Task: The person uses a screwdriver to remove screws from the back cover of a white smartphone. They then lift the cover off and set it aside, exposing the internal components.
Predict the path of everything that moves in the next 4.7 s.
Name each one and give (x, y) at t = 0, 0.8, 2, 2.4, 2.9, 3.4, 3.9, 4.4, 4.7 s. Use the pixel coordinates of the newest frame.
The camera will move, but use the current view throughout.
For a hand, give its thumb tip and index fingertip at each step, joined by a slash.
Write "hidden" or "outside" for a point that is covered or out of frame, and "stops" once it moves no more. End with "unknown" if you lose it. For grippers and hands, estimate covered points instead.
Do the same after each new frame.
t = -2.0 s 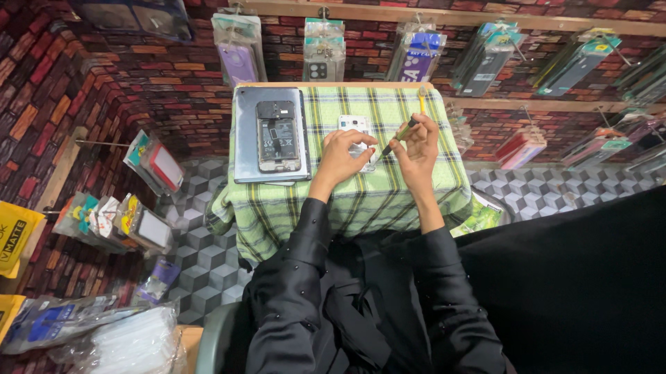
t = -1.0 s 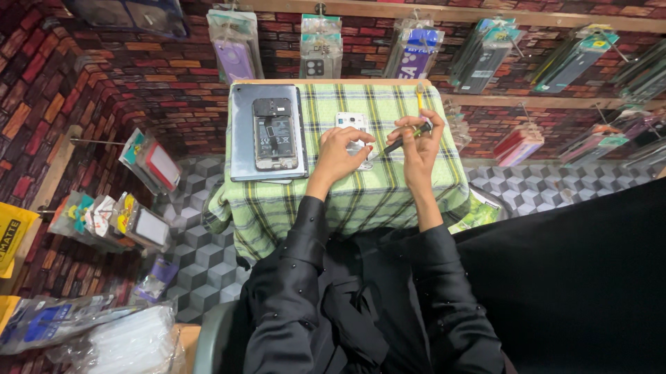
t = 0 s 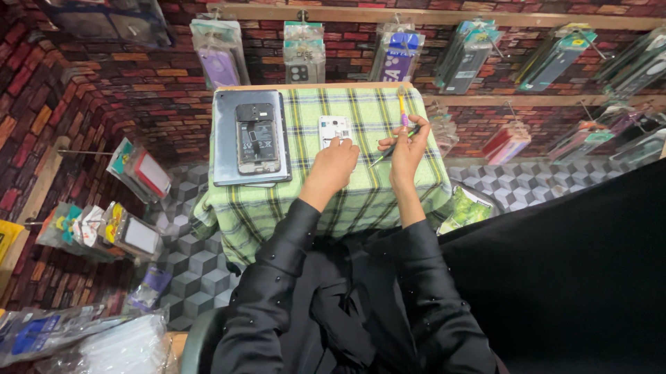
black and green screwdriver: (395, 146) (403, 143) (400, 136) (385, 142) (386, 144) (386, 146) (371, 138) stops
left hand: (347, 165)/(351, 157) (369, 131)/(371, 127) (330, 161)/(344, 150) (355, 163)/(368, 148) (354, 164)/(366, 150) (352, 162)/(364, 146) stops
right hand: (403, 125)/(409, 118) (410, 124)/(419, 117) (413, 121)/(425, 110) (392, 130)/(407, 124) (393, 133)/(408, 127) (390, 135)/(407, 129) (366, 136)/(379, 114) (371, 146)/(383, 114) (368, 146)/(382, 117)

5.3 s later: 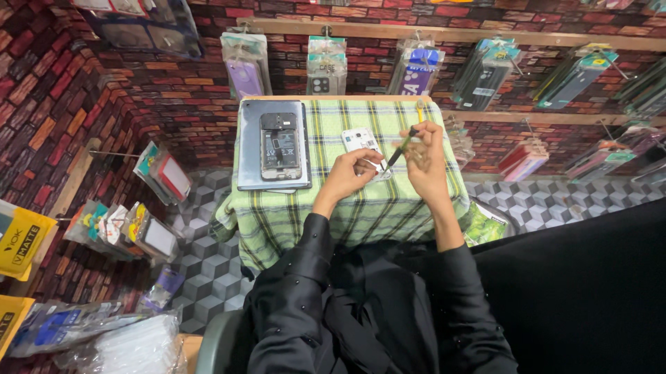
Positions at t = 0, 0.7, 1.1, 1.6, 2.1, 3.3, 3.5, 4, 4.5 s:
black and green screwdriver: (400, 152) (395, 152) (398, 151) (416, 154) (416, 155) (418, 156) (419, 156) (424, 155) (426, 154)
left hand: (373, 170)/(381, 157) (370, 173)/(380, 157) (372, 173)/(381, 160) (375, 172)/(381, 163) (378, 178)/(378, 175) (383, 174)/(381, 169) (378, 173)/(380, 167) (387, 147)/(387, 136) (382, 146)/(383, 139)
right hand: (399, 157)/(414, 127) (387, 157)/(406, 128) (394, 158)/(415, 130) (414, 157)/(442, 138) (414, 157)/(442, 138) (416, 158)/(444, 140) (416, 158)/(445, 140) (422, 157)/(453, 143) (423, 157)/(454, 144)

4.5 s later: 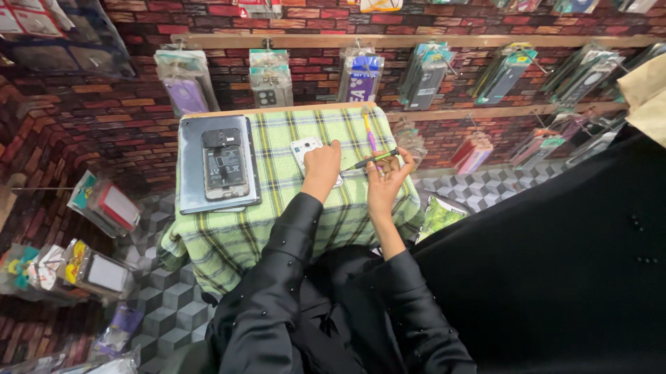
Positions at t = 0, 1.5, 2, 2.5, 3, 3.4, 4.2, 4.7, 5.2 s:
black and green screwdriver: (371, 160) (329, 169) (325, 166) (324, 166) (324, 166) (333, 167) (333, 168) (331, 167) (326, 171)
left hand: (331, 156)/(332, 149) (306, 186)/(310, 184) (306, 186)/(310, 183) (306, 186)/(309, 183) (308, 188)/(311, 182) (315, 193)/(314, 181) (318, 199)/(315, 186) stops
right hand: (369, 163)/(397, 147) (324, 170)/(336, 142) (319, 168)/(329, 136) (320, 173)/(327, 142) (318, 170)/(330, 142) (329, 171)/(345, 144) (328, 164)/(346, 144) (324, 163)/(342, 140) (320, 169)/(333, 144)

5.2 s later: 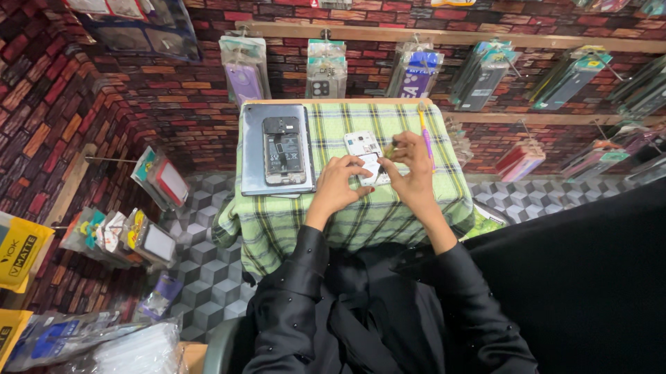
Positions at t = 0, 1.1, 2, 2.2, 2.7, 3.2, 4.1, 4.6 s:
black and green screwdriver: (387, 163) (388, 162) (389, 163) (392, 162) (402, 160) (405, 155) (415, 150) (407, 156)
right hand: (380, 160)/(398, 137) (384, 160)/(403, 139) (385, 168)/(401, 142) (389, 167)/(409, 141) (403, 163)/(426, 137) (408, 157)/(429, 135) (417, 153)/(442, 133) (405, 159)/(428, 134)

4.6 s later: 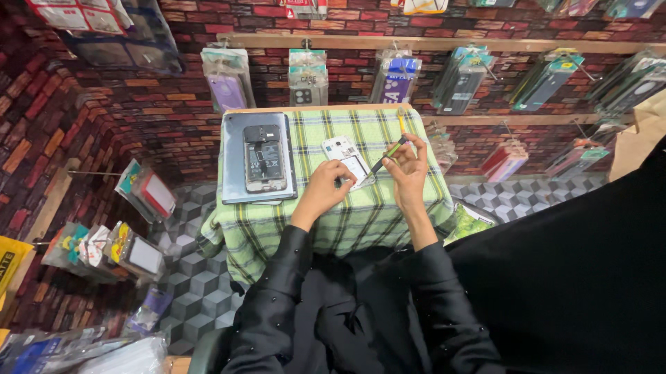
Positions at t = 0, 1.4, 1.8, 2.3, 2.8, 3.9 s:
black and green screwdriver: (384, 159) (365, 161) (363, 161) (367, 159) (381, 155) (391, 154)
right hand: (383, 162)/(404, 137) (359, 164)/(368, 139) (367, 162)/(371, 138) (361, 164)/(378, 135) (374, 156)/(399, 129) (393, 153)/(408, 137)

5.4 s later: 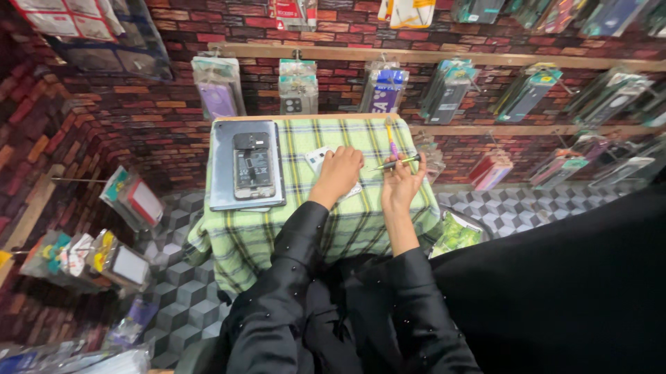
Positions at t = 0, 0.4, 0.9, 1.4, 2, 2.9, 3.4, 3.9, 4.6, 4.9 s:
black and green screwdriver: (394, 163) (395, 162) (372, 171) (351, 180) (347, 180) (346, 182) (344, 182) (340, 176) (341, 180) (350, 176)
left hand: (359, 165)/(359, 164) (349, 170)/(357, 162) (333, 191)/(338, 188) (337, 191)/(338, 187) (337, 192)/(338, 187) (337, 191)/(336, 186) (336, 191)/(336, 186) (335, 191)/(335, 184) (334, 189)/(334, 183) (327, 192)/(335, 188)
right hand: (399, 163)/(421, 153) (397, 161)/(420, 148) (371, 168)/(390, 148) (351, 177)/(366, 158) (346, 176)/(360, 157) (346, 177)/(358, 159) (344, 178)/(356, 159) (338, 178)/(347, 152) (342, 184)/(351, 158) (353, 180)/(366, 154)

